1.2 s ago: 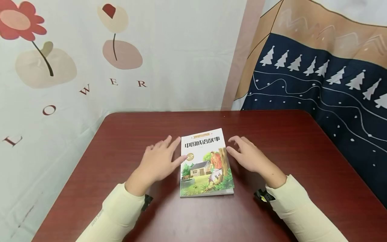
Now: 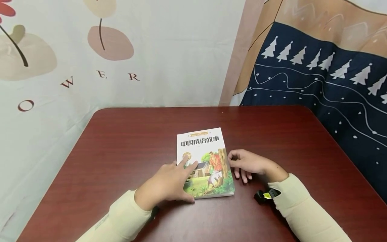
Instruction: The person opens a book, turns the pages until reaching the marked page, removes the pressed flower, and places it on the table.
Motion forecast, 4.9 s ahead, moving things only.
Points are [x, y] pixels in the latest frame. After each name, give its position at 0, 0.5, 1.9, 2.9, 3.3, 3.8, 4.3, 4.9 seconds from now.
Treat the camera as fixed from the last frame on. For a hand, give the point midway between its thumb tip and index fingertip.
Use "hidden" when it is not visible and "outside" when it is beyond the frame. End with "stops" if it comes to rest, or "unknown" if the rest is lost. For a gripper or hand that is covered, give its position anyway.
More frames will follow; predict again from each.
illustrated Chinese storybook: [204, 163] [206, 158] [205, 153] [203, 154] [202, 153] [195, 154] [189, 153] [185, 155]
left hand: [191, 181] [191, 176] [195, 169] [187, 152] [180, 157] [163, 158] [144, 154] [142, 162]

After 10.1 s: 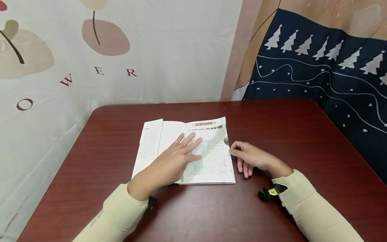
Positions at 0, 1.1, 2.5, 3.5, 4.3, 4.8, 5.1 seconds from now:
left hand: [188, 159] [185, 159] [187, 164] [193, 175] [193, 173] stops

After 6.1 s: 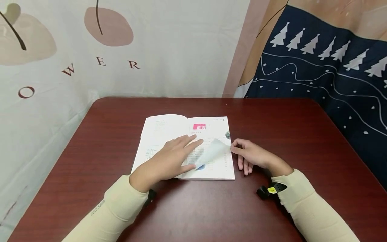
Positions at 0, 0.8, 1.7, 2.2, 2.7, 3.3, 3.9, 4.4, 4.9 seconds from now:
left hand: [194, 153] [195, 156] [189, 160] [187, 156] [186, 157] [183, 155] [181, 155] [183, 157] [189, 161]

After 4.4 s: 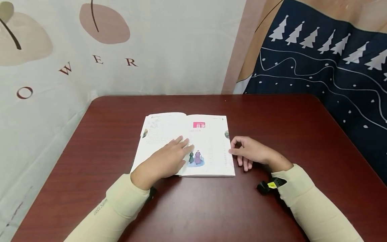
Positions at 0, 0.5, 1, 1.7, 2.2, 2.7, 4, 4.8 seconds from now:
left hand: [183, 155] [189, 158] [191, 161] [193, 164] [193, 164] [194, 165] [195, 151] [193, 154]

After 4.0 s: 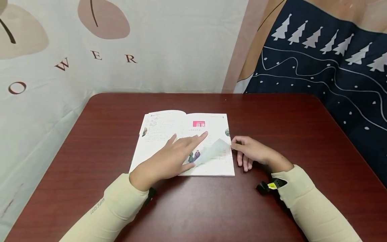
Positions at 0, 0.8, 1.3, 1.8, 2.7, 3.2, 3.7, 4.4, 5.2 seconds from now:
left hand: [195, 150] [192, 153] [188, 156] [190, 156] [188, 151] [185, 149] [183, 147] [179, 148] [194, 162]

